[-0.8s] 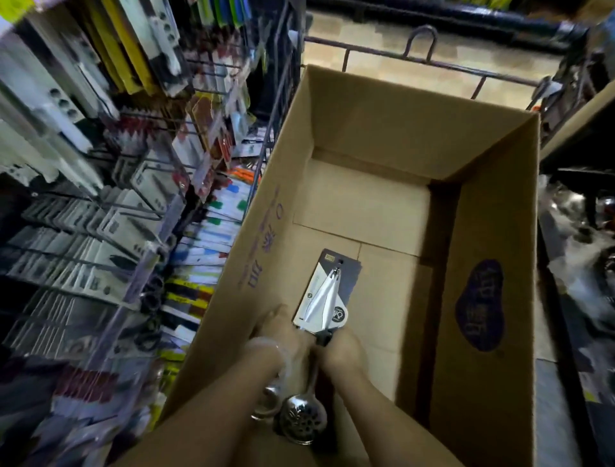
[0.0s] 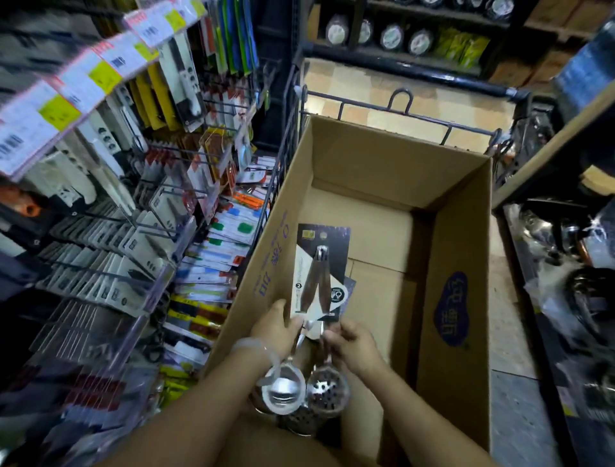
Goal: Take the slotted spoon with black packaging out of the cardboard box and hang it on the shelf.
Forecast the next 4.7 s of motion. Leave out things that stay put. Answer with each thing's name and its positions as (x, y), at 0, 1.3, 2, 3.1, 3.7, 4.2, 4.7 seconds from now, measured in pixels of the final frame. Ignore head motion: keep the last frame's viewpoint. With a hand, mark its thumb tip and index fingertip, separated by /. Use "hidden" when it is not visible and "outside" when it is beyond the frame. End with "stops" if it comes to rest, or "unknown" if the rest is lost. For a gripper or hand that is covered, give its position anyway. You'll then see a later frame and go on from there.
carded steel slotted spoon and ladle set: (313, 318) (287, 297) (270, 287) hidden hidden hidden hidden
carded steel slotted spoon and ladle set: hidden (319, 317) (323, 274) hidden hidden hidden hidden
left hand: (299, 311)/(290, 299) (271, 295)/(288, 303) (261, 291)/(262, 317) unknown
right hand: (325, 336)/(330, 338) (313, 310)/(307, 314) (318, 265)/(317, 277) unknown

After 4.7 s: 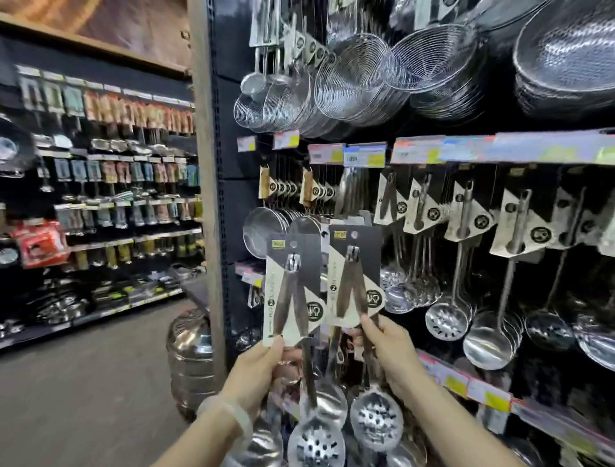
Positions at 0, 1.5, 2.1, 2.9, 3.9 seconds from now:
carded steel slotted spoon and ladle set: (294, 347) (324, 269) (329, 266) (360, 234) (383, 231)
carded steel slotted spoon and ladle set: (357, 329) (370, 232) (375, 223) (355, 256) hidden
left hand: (277, 337)/(292, 351) (320, 261)/(325, 271) (322, 258)/(328, 268) (357, 226)/(363, 233) (373, 226)/(374, 234)
right hand: (362, 317)/(353, 327) (378, 221)/(370, 226) (369, 227)/(383, 231) (368, 209)/(373, 209) (388, 209)/(405, 210)

